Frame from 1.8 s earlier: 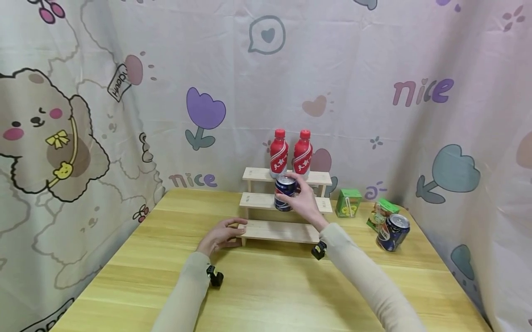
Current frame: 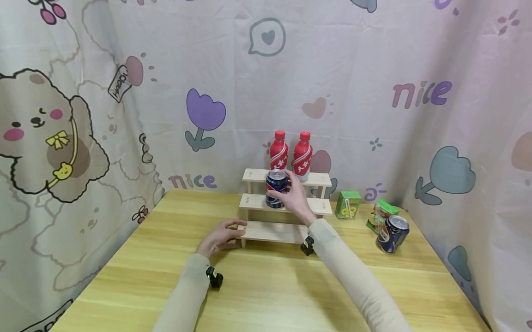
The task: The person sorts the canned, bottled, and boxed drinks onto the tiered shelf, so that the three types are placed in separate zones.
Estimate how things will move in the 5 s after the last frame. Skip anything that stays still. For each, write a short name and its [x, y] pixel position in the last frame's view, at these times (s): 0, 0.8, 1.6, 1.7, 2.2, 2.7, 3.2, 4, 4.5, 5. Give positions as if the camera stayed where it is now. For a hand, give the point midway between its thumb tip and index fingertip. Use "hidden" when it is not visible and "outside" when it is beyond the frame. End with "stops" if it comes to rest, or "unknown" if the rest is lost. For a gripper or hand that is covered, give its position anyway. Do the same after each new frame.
right hand: [271, 181] [283, 188] [306, 202] [310, 203] [330, 203] [356, 204] [377, 205] [392, 213] [392, 221] [389, 225]

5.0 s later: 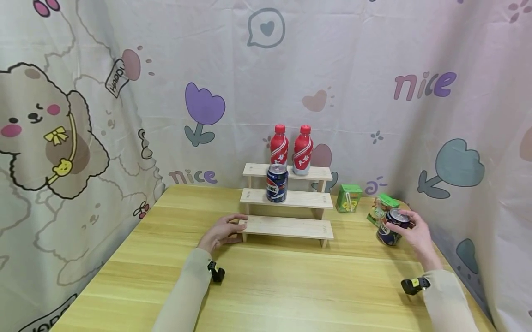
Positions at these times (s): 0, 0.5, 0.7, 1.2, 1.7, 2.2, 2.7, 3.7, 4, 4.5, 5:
blue Pepsi can: [393, 227] [392, 228] [389, 228] [374, 224] [363, 218] [355, 209] [342, 202] [318, 192] [313, 190] [307, 187] [303, 186]
right hand: [390, 219] [388, 220] [384, 220] [375, 215] [365, 207] [357, 197] [341, 189] [313, 182] [308, 180] [301, 178] [297, 177]

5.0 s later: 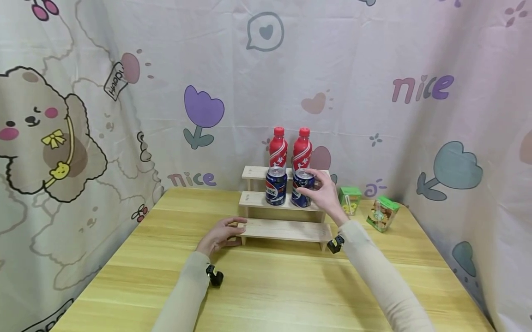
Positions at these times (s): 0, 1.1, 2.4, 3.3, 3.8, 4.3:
right hand: [296, 180] [294, 178] [323, 187] [349, 191] stops

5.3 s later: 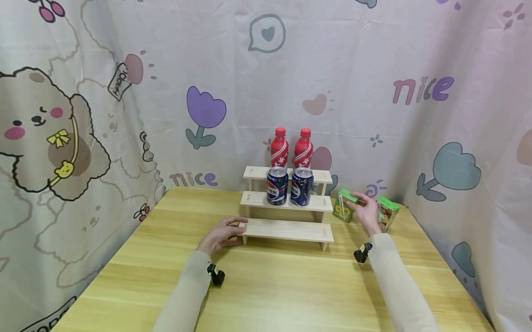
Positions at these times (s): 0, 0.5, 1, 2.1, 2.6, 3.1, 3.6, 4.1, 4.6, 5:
green drink carton with yellow flowers: [345, 206] [348, 207] [351, 210] [343, 215] [331, 217] [318, 219] [307, 220] [294, 218] [285, 219] [282, 217]
right hand: [347, 199] [351, 199] [357, 202] [348, 207] [336, 209] [322, 211] [310, 212] [297, 211] [287, 211] [283, 209]

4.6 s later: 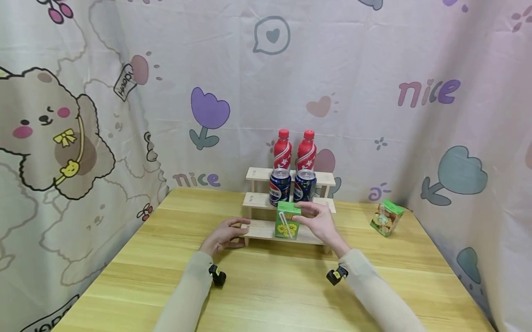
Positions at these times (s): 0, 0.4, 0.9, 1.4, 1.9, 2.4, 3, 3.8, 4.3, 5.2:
green drink carton with yellow flowers: [288, 220] [284, 219] [279, 218] stops
right hand: [289, 213] [286, 211] [280, 210] [278, 211] [278, 211] [279, 211] [294, 211] [318, 213] [334, 212] [357, 214]

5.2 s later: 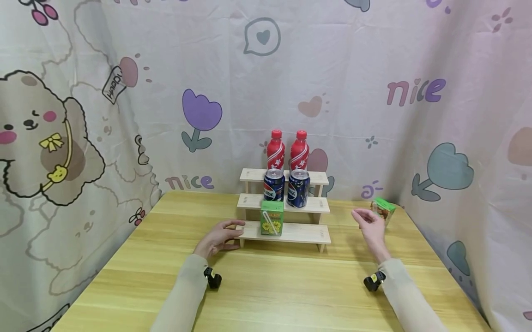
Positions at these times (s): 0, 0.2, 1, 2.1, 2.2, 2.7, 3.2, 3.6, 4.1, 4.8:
green and brown drink carton: [382, 212] [382, 212] [377, 215] [376, 216] [375, 216] [366, 216] [359, 217] [345, 219] [331, 219] [319, 222]
right hand: [351, 212] [359, 211] [382, 207] [382, 210] [381, 211] [372, 210] [368, 210] [353, 212] [337, 211] [324, 214]

